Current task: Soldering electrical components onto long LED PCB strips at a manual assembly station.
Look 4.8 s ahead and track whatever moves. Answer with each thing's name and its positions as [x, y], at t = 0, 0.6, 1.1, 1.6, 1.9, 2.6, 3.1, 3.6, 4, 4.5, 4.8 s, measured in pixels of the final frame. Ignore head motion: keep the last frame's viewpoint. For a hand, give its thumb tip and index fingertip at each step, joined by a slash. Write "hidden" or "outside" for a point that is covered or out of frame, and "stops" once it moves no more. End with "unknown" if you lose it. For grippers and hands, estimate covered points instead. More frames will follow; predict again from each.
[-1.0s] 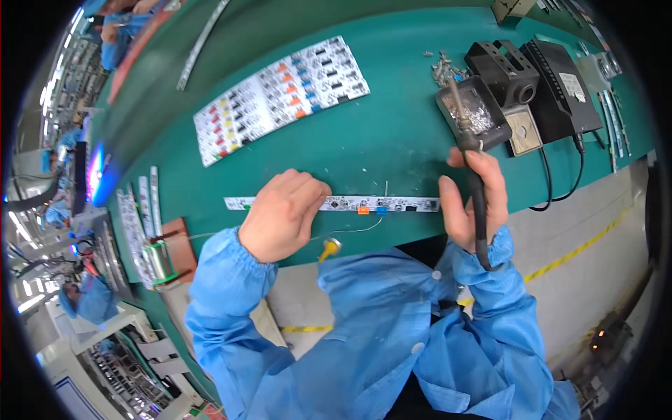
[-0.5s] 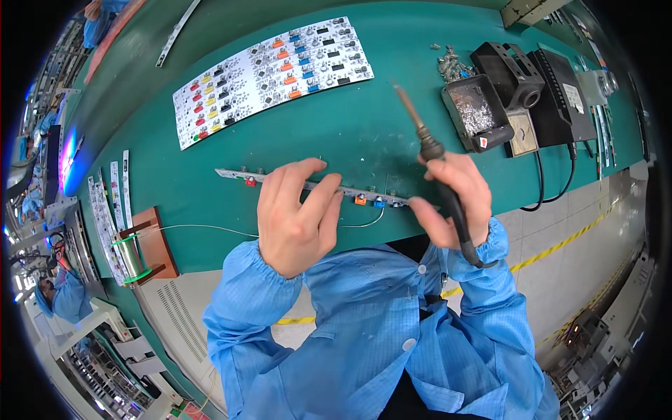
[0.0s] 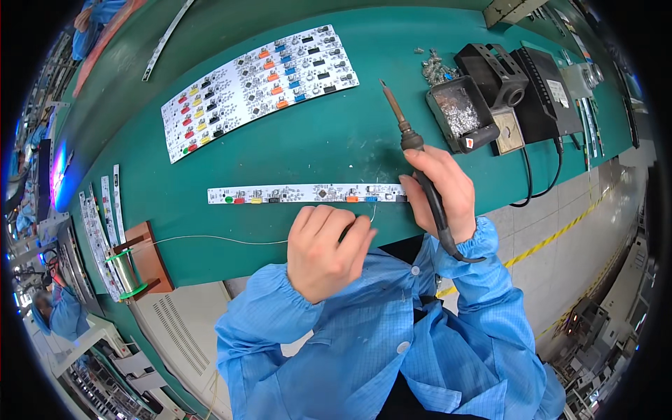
soldering iron: [416, 155] [404, 162] [494, 165] [494, 159] [460, 158] [420, 181] [415, 182] [414, 182] [415, 181] [418, 166] [419, 158]
long white LED PCB strip: [311, 193] [305, 188] [380, 182] [380, 182] [380, 182] [316, 200] [339, 196] [340, 198] [344, 198] [342, 192] [322, 190]
thin solder wire: [262, 243] [248, 261] [202, 222] stops
left hand: [366, 236]/[365, 223] [348, 263]/[349, 259] [348, 184]/[362, 167] [399, 50]/[398, 47] [315, 71]/[321, 64] [302, 193]/[316, 183] [322, 197]/[337, 190] [325, 197]/[339, 189] [332, 207]/[339, 196] [326, 200]/[335, 185] [340, 205]/[337, 185]
right hand: [411, 177]/[411, 151] [406, 194]/[404, 168] [477, 192]/[491, 160] [480, 196]/[494, 161] [445, 183]/[455, 159] [408, 210]/[402, 189] [404, 216]/[396, 195] [405, 218]/[396, 196] [407, 219]/[399, 192] [410, 179]/[406, 167] [417, 174]/[407, 157]

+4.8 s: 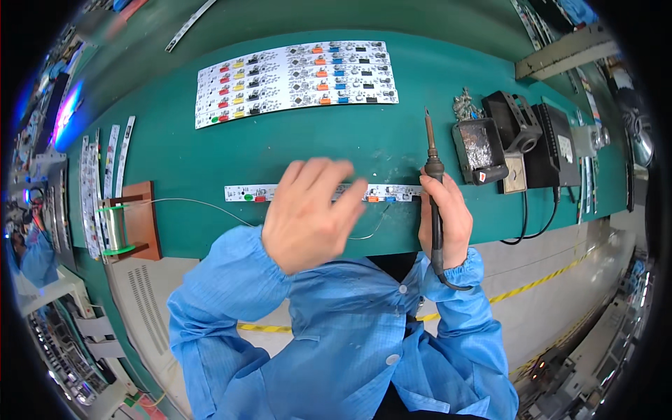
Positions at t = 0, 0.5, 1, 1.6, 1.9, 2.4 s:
soldering iron: [435, 181] [451, 204] [399, 256] [395, 254] [395, 254] [496, 223]
thin solder wire: [244, 222] [238, 244] [239, 239] stops
left hand: [357, 208]/[360, 189] [344, 228]/[345, 227] [337, 225]/[334, 224] [340, 222]/[337, 221] unknown
right hand: [429, 195]/[426, 178] [434, 231]/[448, 201] [393, 260]/[397, 250] [388, 258]/[390, 248] [389, 257]/[390, 246] [484, 240]/[494, 216]

